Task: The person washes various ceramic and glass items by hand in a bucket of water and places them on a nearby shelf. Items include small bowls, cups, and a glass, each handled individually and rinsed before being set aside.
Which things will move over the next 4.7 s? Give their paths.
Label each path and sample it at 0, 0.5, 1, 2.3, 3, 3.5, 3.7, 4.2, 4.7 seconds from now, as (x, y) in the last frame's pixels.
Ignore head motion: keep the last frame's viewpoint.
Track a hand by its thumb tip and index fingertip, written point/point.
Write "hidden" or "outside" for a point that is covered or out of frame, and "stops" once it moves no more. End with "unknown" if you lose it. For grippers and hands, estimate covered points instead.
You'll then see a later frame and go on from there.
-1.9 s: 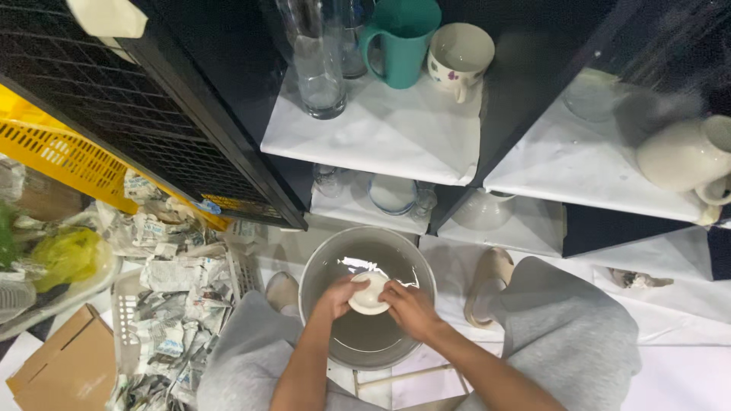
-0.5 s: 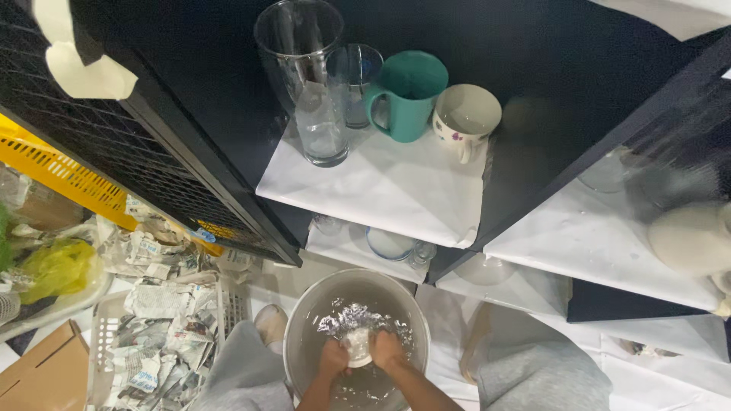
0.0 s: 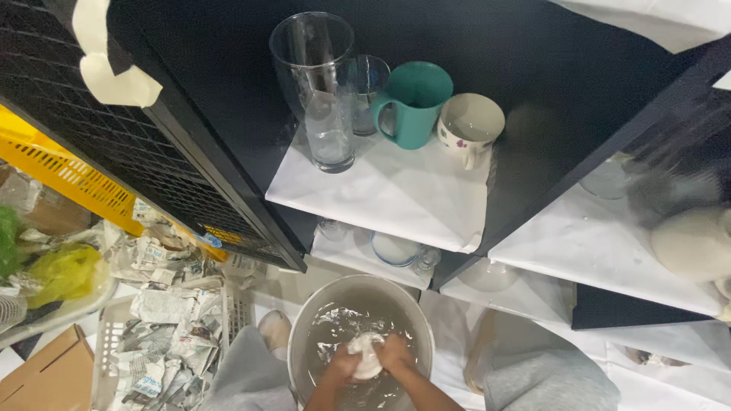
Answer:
small round white ceramic lid with brown pattern: (365, 355) (368, 358) (372, 355) (359, 359) (368, 364) (363, 364) (365, 365) (356, 369) (370, 338)
left hand: (362, 346)/(358, 343) (380, 359)/(371, 347) (373, 358)/(367, 346) (351, 328)/(351, 350) (366, 340)/(353, 346) (358, 334)/(360, 342) (361, 337)/(359, 348) (356, 346)/(360, 347) (371, 347)/(376, 326)
right hand: (375, 344)/(385, 353) (370, 348)/(372, 349) (369, 348)/(374, 345) (353, 369)/(350, 359) (372, 331)/(377, 351) (367, 333)/(369, 355) (362, 339)/(370, 349) (348, 384)/(349, 368) (378, 350)/(381, 314)

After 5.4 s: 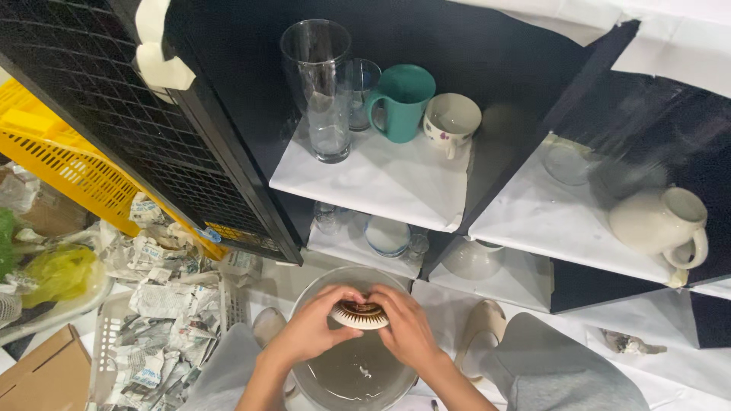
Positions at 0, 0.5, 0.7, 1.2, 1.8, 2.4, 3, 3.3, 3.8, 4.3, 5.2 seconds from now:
small round white ceramic lid with brown pattern: (360, 314) (364, 331) (367, 326) (362, 336) (360, 336) (364, 322) (361, 327) (362, 322) (359, 332) (390, 313) (609, 281)
left hand: (355, 336)/(357, 302) (351, 343)/(348, 307) (349, 343)/(344, 308) (348, 344)/(344, 308) (348, 342)/(346, 309) (347, 340)/(343, 306) (346, 341)/(344, 302) (347, 341)/(342, 307) (350, 343)/(345, 302) (348, 313)/(337, 287) (359, 325)/(351, 312)
right hand: (383, 325)/(374, 299) (377, 339)/(375, 324) (379, 337)/(380, 318) (379, 345)/(370, 326) (376, 343)/(367, 325) (366, 316)/(369, 314) (362, 330)/(371, 320) (363, 316)/(363, 316) (362, 322)/(366, 321) (397, 302)/(398, 299) (646, 280)/(633, 276)

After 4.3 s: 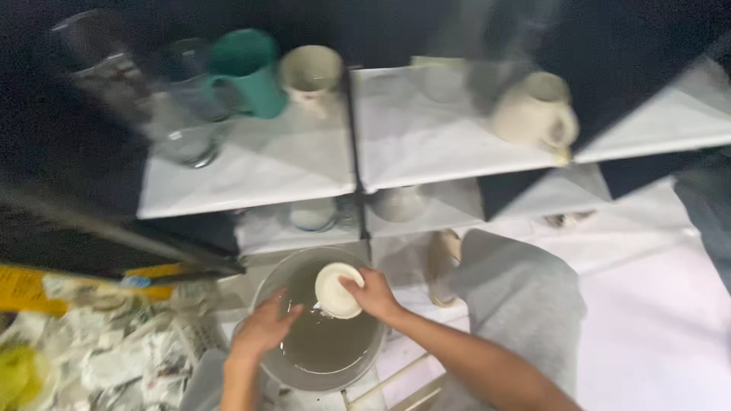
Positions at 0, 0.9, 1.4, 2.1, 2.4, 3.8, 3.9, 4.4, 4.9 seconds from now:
small round white ceramic lid with brown pattern: (339, 290) (535, 178) hidden hidden hidden hidden hidden hidden hidden
plain cream ceramic mug: (532, 111) (532, 111) (532, 111) (532, 111) (532, 111) (532, 111) (532, 111) (532, 111) (491, 107)
left hand: (299, 307)/(282, 285) (322, 310)/(313, 301) (323, 315)/(311, 306) (318, 315)/(309, 306) (321, 316)/(313, 306) (328, 324)/(319, 312) (330, 325)/(323, 313) (347, 312)/(344, 297) (345, 312)/(344, 293)
right hand: (341, 278)/(344, 274) (563, 165)/(554, 166) (540, 158)/(536, 150) (537, 160)/(536, 157) (535, 157)/(530, 153) (539, 165)/(529, 166) (547, 163)/(544, 160) (525, 166)/(552, 148) (461, 129)/(521, 78)

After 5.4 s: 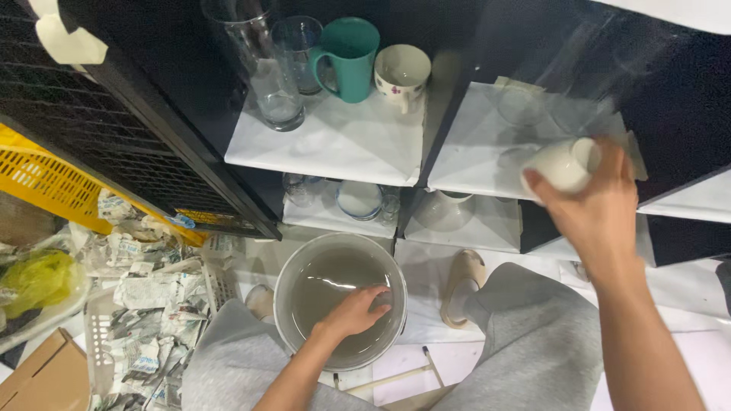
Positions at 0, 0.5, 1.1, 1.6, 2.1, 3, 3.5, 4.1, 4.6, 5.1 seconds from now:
plain cream ceramic mug: (561, 168) (375, 269) (348, 296) (345, 312) (343, 318) (346, 323) (343, 311) (349, 323) (342, 320) (345, 313)
left hand: (389, 307)/(389, 289) (356, 269)/(372, 265) (334, 284)/(342, 286) (333, 295)/(341, 298) (330, 288)/(346, 291) (330, 296)/(347, 306) (334, 287)/(346, 306) (346, 291)/(350, 302) (334, 288)/(345, 301) (328, 291)/(351, 305)
right hand: (525, 176)/(591, 144) (365, 289)/(375, 238) (334, 300)/(351, 273) (335, 314)/(350, 285) (335, 290)/(342, 308) (333, 316)/(334, 314) (338, 319)/(337, 294) (345, 332)/(347, 309) (337, 327)/(339, 313) (332, 309)/(331, 308)

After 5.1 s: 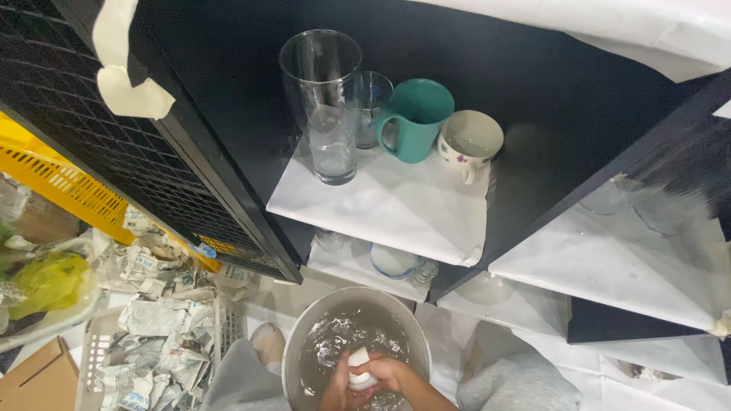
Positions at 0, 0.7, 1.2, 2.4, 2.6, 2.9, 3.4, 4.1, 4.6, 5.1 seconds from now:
plain cream ceramic mug: (361, 370) (360, 368) (365, 366) (356, 356) (358, 355) (361, 364) (354, 383) (356, 392) (371, 365) (363, 355)
left hand: (348, 346)/(371, 365) (353, 348)/(366, 353) (360, 343)/(368, 354) (342, 337)/(358, 342) (343, 334)/(359, 337) (350, 340)/(364, 349) (339, 356)/(353, 361) (356, 358)/(368, 359) (381, 352)/(373, 337) (349, 332)/(350, 335)
right hand: (350, 368)/(348, 365) (360, 348)/(370, 345) (370, 336)/(372, 348) (354, 352)/(367, 336) (356, 351)/(370, 334) (349, 367)/(367, 345) (350, 371)/(355, 365) (346, 403)/(348, 396) (378, 342)/(370, 348) (373, 332)/(366, 348)

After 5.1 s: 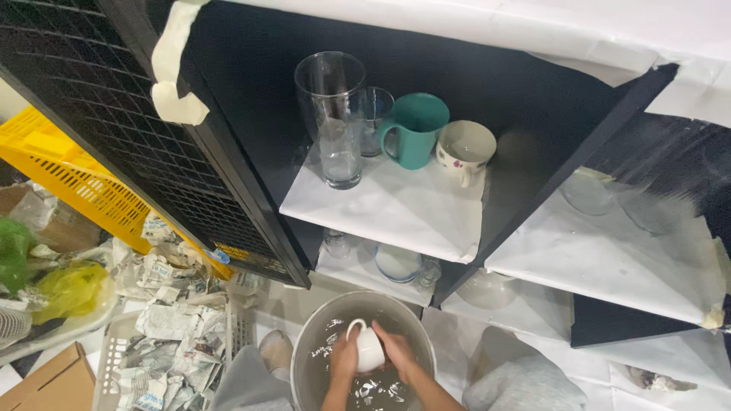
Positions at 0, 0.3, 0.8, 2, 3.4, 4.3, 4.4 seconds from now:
plain cream ceramic mug: (368, 349) (360, 372) (375, 385) (361, 353) (367, 358) (352, 361) (354, 366)
left hand: (355, 327)/(355, 331) (352, 347)/(364, 357) (356, 349)/(370, 361) (346, 330)/(353, 340) (361, 343)/(361, 341) (373, 386)/(347, 331) (372, 395)/(354, 335)
right hand: (377, 327)/(371, 343) (361, 362)/(364, 366) (360, 358)/(381, 359) (354, 352)/(357, 344) (366, 346)/(364, 348) (382, 378)/(382, 362) (386, 389)/(388, 371)

